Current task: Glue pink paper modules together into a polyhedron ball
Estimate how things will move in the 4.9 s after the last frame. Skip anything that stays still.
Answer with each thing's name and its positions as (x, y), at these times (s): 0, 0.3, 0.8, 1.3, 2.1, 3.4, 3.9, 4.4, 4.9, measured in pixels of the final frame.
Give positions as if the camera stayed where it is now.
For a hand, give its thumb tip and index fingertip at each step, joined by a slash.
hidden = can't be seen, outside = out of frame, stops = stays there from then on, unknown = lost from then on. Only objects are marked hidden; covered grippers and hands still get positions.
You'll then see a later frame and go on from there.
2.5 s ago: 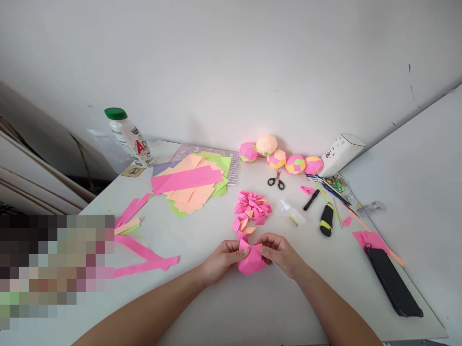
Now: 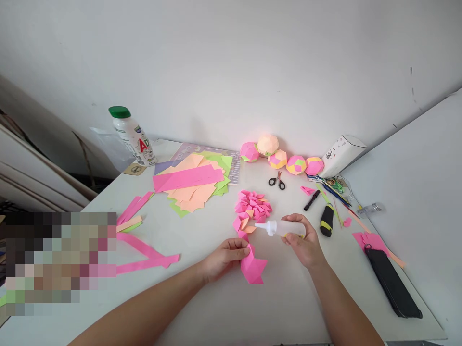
partly built pink paper ball: (253, 266) (251, 267) (251, 267) (250, 269) (249, 268) (249, 271) (248, 271) (248, 274) (249, 281)
clear glue bottle: (286, 229) (279, 237) (279, 238) (279, 240) (279, 241) (278, 240) (279, 239) (281, 223) (284, 217)
left hand: (251, 250)/(248, 256) (250, 249)/(248, 255) (250, 251)/(249, 254) (250, 252)/(248, 256) (249, 252)/(247, 256) (249, 254)/(248, 257) (248, 253)/(248, 258) (249, 259)/(248, 264) (250, 268)/(250, 273)
right hand: (286, 233)/(288, 220) (279, 247)/(281, 232) (278, 243)/(279, 232) (277, 241)/(280, 233) (280, 245)/(279, 233) (280, 243)/(279, 232) (280, 241)/(280, 232) (281, 225)/(290, 226) (283, 223)/(285, 225)

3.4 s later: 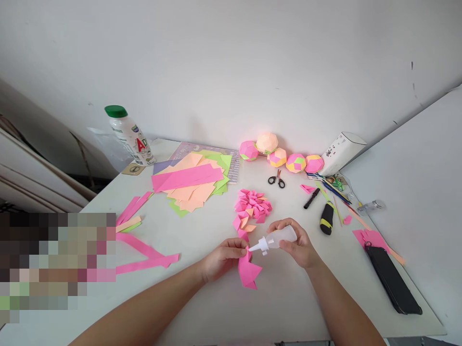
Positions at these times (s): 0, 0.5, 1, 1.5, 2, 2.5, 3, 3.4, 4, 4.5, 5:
partly built pink paper ball: (249, 270) (248, 270) (248, 273) (249, 280) (249, 279) (250, 268) (251, 268) (251, 265) stops
clear glue bottle: (278, 238) (279, 237) (280, 221) (284, 216) (291, 218) stops
pink folded paper module: (243, 234) (243, 234) (243, 234) (243, 234) (243, 234) (255, 241) (254, 251) (257, 248) (257, 250) stops
left hand: (249, 253)/(248, 256) (248, 252)/(248, 256) (249, 258)/(248, 262) (250, 267)/(249, 272) (250, 264)/(248, 268) (249, 253)/(248, 258) (250, 253)/(249, 258) (249, 250)/(250, 255) stops
right hand: (280, 241)/(279, 231) (280, 239)/(279, 231) (281, 223)/(290, 224) (283, 221)/(285, 224) (253, 251)/(242, 246) (261, 243)/(259, 242) (257, 251)/(257, 250) (261, 248)/(261, 248) (261, 250)/(260, 248) (260, 251)/(259, 249) (259, 253)/(259, 252)

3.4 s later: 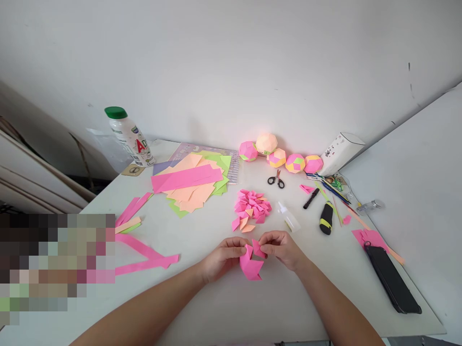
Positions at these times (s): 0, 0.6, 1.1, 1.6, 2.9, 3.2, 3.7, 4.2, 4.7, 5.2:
partly built pink paper ball: (250, 265) (251, 264) (252, 265) (252, 263) (253, 264) (253, 264) (252, 266) (253, 263) (250, 241) (245, 235)
left hand: (249, 250)/(250, 255) (248, 250)/(252, 252) (250, 251)/(252, 256) (250, 248)/(251, 255) (252, 247)/(247, 260) (252, 249)/(247, 260) (252, 249)/(251, 255) (253, 252)/(254, 250) (250, 243)/(250, 225) (249, 242)/(258, 242)
right hand: (261, 248)/(260, 249) (260, 250)/(260, 248) (260, 251)/(259, 249) (259, 253)/(258, 252) (256, 249)/(256, 250) (256, 249)/(255, 250) (256, 248)/(255, 247) (256, 252)/(258, 250) (261, 242)/(262, 232) (258, 242)/(261, 239)

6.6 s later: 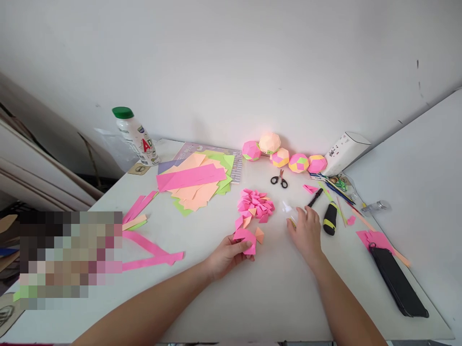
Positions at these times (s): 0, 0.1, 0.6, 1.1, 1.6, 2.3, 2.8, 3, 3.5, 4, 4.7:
partly built pink paper ball: (246, 241) (245, 241) (243, 240) (240, 233) (241, 233) (240, 233) (241, 233) (245, 236) stops
clear glue bottle: (292, 214) (292, 215) (295, 213) (281, 226) (280, 234) (279, 234) (279, 233) (283, 226) (295, 213) stops
left hand: (253, 242)/(252, 247) (252, 241)/(252, 247) (250, 239)/(251, 243) (245, 231)/(246, 237) (245, 230)/(247, 236) (245, 231)/(246, 237) (246, 231)/(247, 238) (249, 233)/(250, 240) (250, 240)/(251, 242) stops
right hand: (290, 219)/(294, 211) (292, 219)/(296, 210) (292, 216)/(295, 206) (278, 231)/(282, 221) (277, 237)/(281, 229) (277, 236)/(280, 229) (277, 233)/(279, 227) (286, 223)/(284, 221) (302, 207)/(297, 217) stops

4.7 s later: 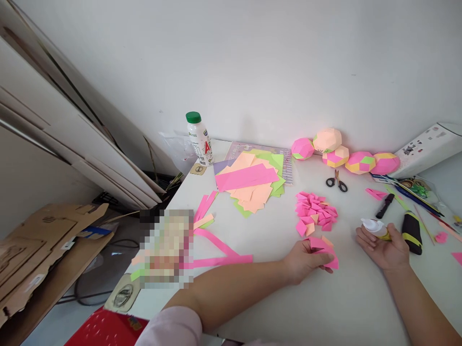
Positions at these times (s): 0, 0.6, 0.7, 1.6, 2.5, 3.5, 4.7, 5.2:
partly built pink paper ball: (325, 253) (324, 248) (323, 246) (318, 241) stops
clear glue bottle: (377, 229) (373, 233) (374, 234) (389, 258) (378, 277) (362, 292) (367, 291) (367, 292)
left hand: (339, 256)/(331, 257) (332, 249)/(331, 249) (332, 247)/(329, 248) (324, 239)/(320, 248) (328, 241)/(322, 254) (327, 241)/(319, 254) stops
right hand: (386, 223)/(377, 231) (386, 230)/(378, 225) (388, 232)/(380, 227) (388, 256)/(383, 248) (367, 281)/(376, 270) (353, 289)/(353, 291) (357, 292)/(354, 291) (357, 293)/(353, 293)

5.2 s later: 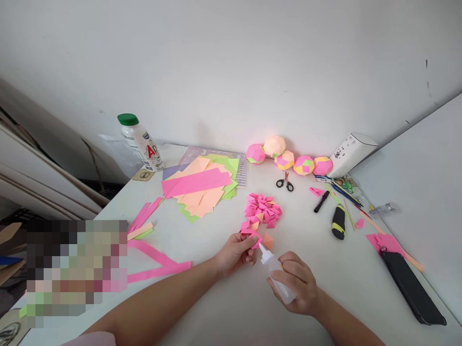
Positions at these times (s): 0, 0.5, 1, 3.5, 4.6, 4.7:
clear glue bottle: (279, 277) (279, 276) (279, 277) (304, 233) stops
left hand: (257, 236)/(250, 249) (257, 235)/(251, 248) (257, 236)/(250, 248) (256, 234)/(249, 248) (253, 230)/(256, 241) (253, 231)/(258, 239)

